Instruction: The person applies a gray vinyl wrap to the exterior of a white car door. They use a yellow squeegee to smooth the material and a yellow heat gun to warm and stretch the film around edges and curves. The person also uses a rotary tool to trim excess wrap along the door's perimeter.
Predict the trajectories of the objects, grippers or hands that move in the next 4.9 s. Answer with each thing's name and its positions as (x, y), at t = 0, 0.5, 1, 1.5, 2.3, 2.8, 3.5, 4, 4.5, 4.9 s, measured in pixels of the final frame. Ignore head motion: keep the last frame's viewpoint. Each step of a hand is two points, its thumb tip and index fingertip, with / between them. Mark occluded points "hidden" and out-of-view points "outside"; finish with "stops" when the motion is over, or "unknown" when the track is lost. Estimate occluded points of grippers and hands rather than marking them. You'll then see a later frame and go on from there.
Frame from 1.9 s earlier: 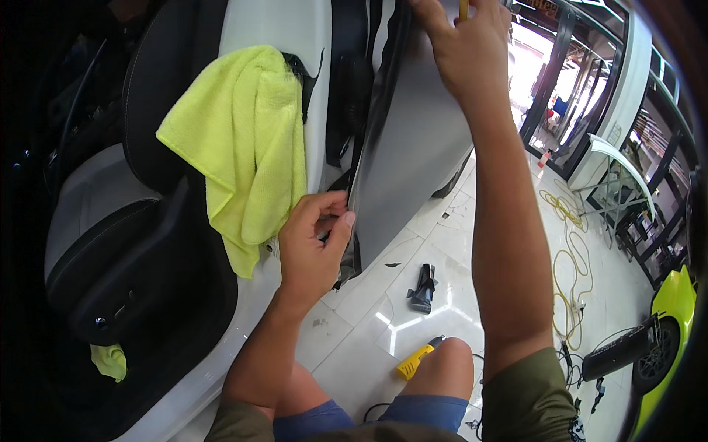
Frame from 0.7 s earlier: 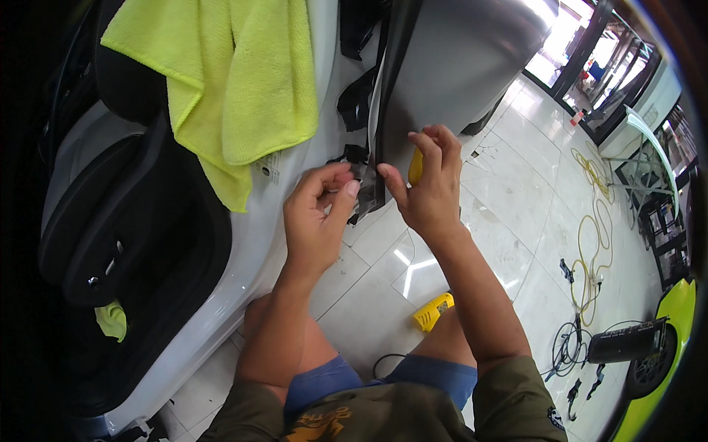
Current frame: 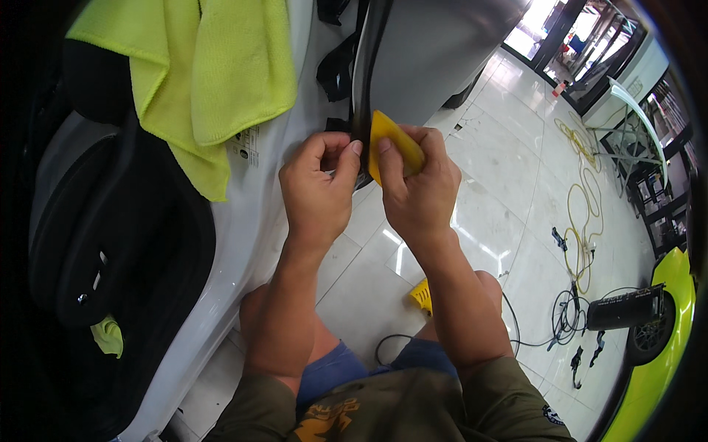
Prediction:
yellow squeegee: (395, 147) (384, 140) (388, 141) (379, 163) (391, 167) (384, 184) (383, 188) (383, 180) (376, 172) (415, 216)
left hand: (354, 146)/(348, 144) (357, 149)/(351, 145) (356, 137)/(345, 120) (348, 134)/(342, 119) (358, 155)/(348, 129) (352, 166)/(338, 132) (346, 156)/(328, 121) (351, 160)/(336, 118) (333, 156)/(324, 125) (350, 179)/(328, 131)
right hand: (385, 142)/(396, 136) (375, 139)/(389, 134) (381, 136)/(392, 133) (381, 146)/(390, 139) (382, 158)/(392, 153) (377, 181)/(386, 173) (378, 174)/(384, 169) (378, 164)/(383, 157) (368, 171)/(377, 161) (425, 201)/(424, 189)

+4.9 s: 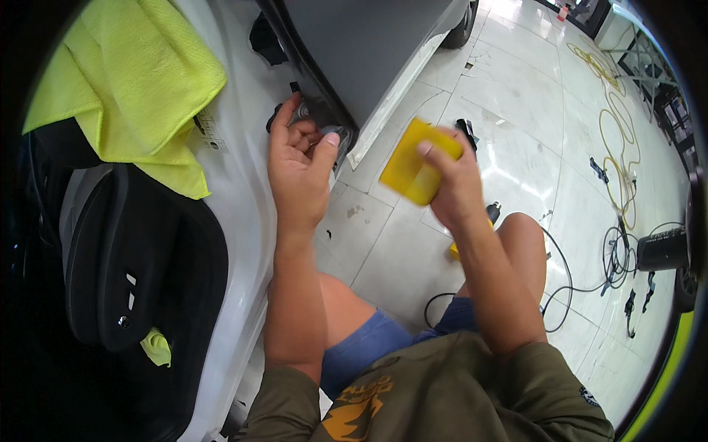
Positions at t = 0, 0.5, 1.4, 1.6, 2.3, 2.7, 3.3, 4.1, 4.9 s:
yellow squeegee: (420, 161) (371, 135) (368, 123) (355, 97) (330, 63) outside hidden outside outside
left hand: (334, 137)/(299, 96) (337, 135)/(297, 102) (319, 128)/(280, 102) (304, 101)/(264, 72) (287, 72)/(251, 43) outside unknown
right hand: (426, 141)/(425, 129) (361, 138)/(365, 125) (357, 115)/(361, 106) (345, 89)/(353, 83) (321, 67)/(332, 57) outside unknown

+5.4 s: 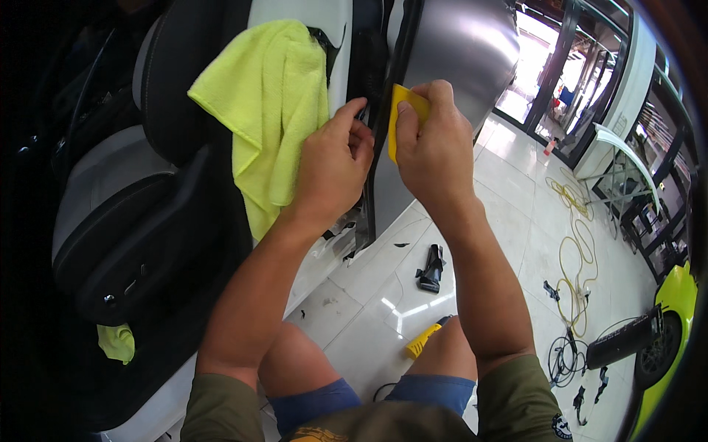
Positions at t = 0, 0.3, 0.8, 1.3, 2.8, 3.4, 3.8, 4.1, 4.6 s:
yellow squeegee: (406, 119) (383, 169) (379, 185) (388, 197) (369, 225) (382, 218) (377, 200) stops
left hand: (369, 139)/(363, 102) (362, 163)/(356, 126) (352, 176)/(344, 146) (349, 172)/(344, 149) (341, 178)/(340, 156) (357, 189)/(345, 161) stops
right hand: (407, 105)/(419, 97) (384, 163)/(395, 161) (375, 185)/(387, 179) (384, 190)/(393, 186) (377, 198)/(379, 197) (381, 213)/(389, 204) (374, 203)/(382, 196) stops

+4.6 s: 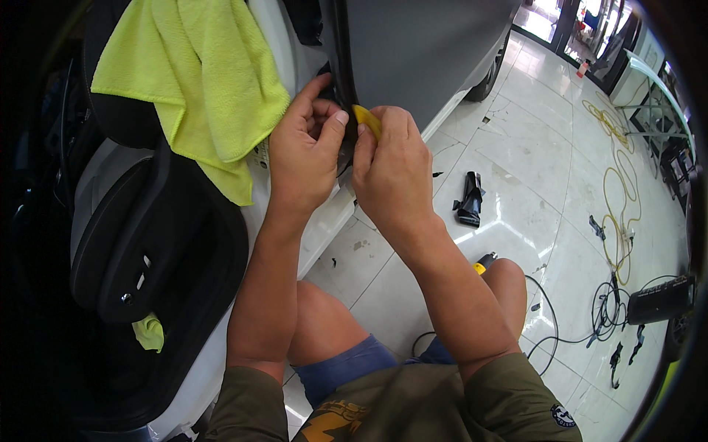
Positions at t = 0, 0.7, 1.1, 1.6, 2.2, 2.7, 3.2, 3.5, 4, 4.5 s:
yellow squeegee: (367, 123) (373, 167) (307, 92) (413, 260) (504, 192) (401, 22) (415, 67) (368, 91) (370, 81) (368, 124)
left hand: (345, 115)/(325, 80) (310, 107)/(315, 85) (279, 112)/(295, 93) (274, 95)/(262, 84) (314, 83)/(309, 83) (335, 85)/(336, 77) (335, 97)/(333, 71) (323, 95)/(312, 60) (327, 89)/(308, 44) (322, 79)/(297, 38)
right hand: (365, 127)/(375, 123) (376, 131)/(382, 129) (310, 96)/(319, 87) (422, 247)/(412, 236) (510, 174)/(508, 166) (397, 2)/outside (414, 43)/(425, 28) (359, 94)/(374, 79) (353, 83)/(371, 72) (361, 122)/(373, 110)

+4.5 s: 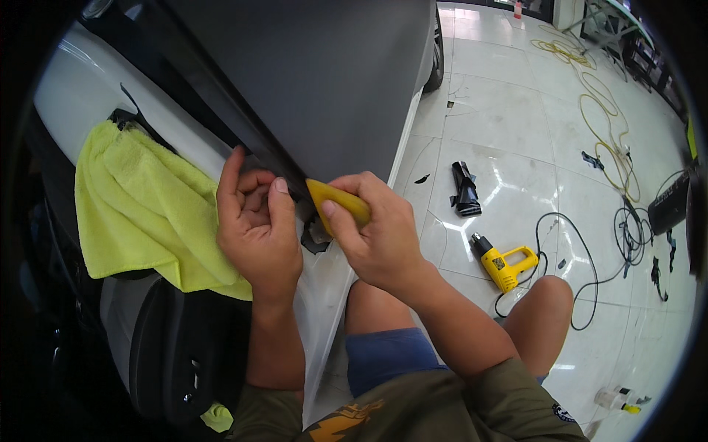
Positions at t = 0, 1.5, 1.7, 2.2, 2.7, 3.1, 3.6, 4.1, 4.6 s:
yellow squeegee: (336, 206) (319, 194) (314, 194) (294, 176) (303, 176) (302, 175) (291, 3) hidden hidden
left hand: (278, 182)/(238, 150) (280, 182)/(236, 152) (279, 181)/(238, 151) (265, 184)/(227, 155) (260, 162)/(221, 130) (232, 138)/(190, 108) unknown
right hand: (330, 207)/(336, 190) (310, 201)/(317, 189) (308, 204)/(316, 191) (288, 183)/(297, 169) (293, 178)/(303, 166) (288, 163)/(297, 151) outside unknown

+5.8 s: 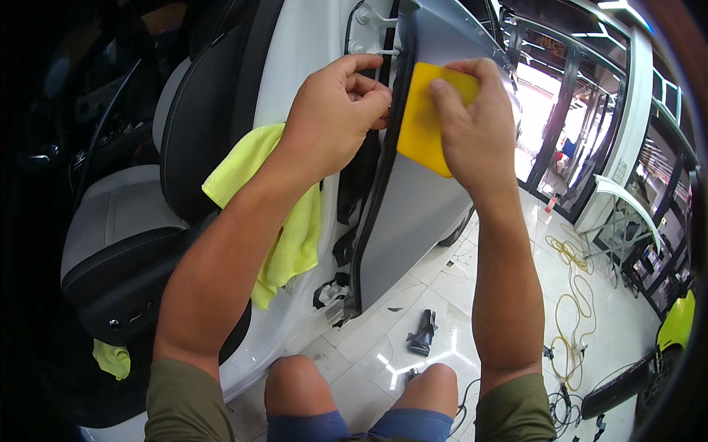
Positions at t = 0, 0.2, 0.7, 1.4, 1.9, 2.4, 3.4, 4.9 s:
yellow squeegee: (437, 117) (428, 109) (438, 130) (415, 272) (385, 349) (365, 323) (365, 314) (409, 315)
left hand: (385, 93)/(379, 68) (390, 97)/(383, 68) (385, 92)/(376, 74) (369, 182)/(356, 151) (347, 283)/(340, 268) (342, 314)/(336, 297) (349, 302)/(344, 284) (366, 321)/(361, 286)
right hand: (448, 81)/(457, 70) (437, 72)/(449, 62) (452, 94)/(455, 87) (418, 257)/(423, 245) (387, 340)/(391, 334) (361, 325)/(366, 318) (360, 314)/(366, 304) (410, 304)/(414, 287)

